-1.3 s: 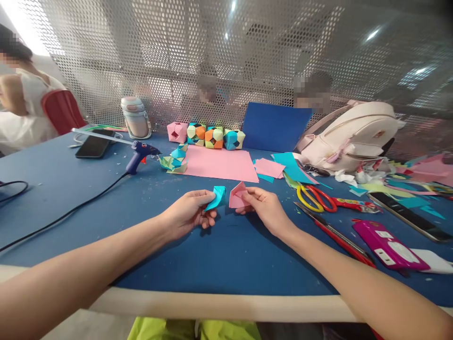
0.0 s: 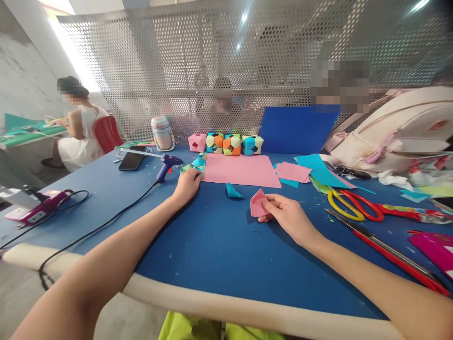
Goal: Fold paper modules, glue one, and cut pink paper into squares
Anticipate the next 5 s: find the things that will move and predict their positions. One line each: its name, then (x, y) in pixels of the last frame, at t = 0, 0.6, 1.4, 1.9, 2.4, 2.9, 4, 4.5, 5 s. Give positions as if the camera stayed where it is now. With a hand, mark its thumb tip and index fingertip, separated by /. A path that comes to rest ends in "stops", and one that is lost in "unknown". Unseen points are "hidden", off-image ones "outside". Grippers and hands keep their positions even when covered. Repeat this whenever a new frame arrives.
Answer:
teal folded paper module: (234, 192) (236, 193) (216, 170) (222, 178) stops
pink folded paper module: (258, 203) (259, 202) (236, 191) (242, 187) stops
teal paper square: (320, 171) (320, 171) (320, 171) (320, 171) (320, 171) (325, 165) hidden (259, 203) (263, 229)
left hand: (199, 177)/(203, 177) (235, 201)/(238, 192) (212, 178)/(213, 179) (213, 186)/(216, 173) (213, 182)/(217, 176) (215, 183)/(219, 178) (236, 185)/(238, 184) (241, 204)/(240, 205) (234, 221)/(237, 224)
right hand: (260, 199)/(257, 202) (261, 196)/(260, 201) (240, 187)/(241, 189) (284, 190)/(279, 192) (312, 178)/(314, 174) (296, 185)/(295, 187) (275, 190)/(283, 196) (261, 213)/(273, 215) (264, 226)/(261, 229)

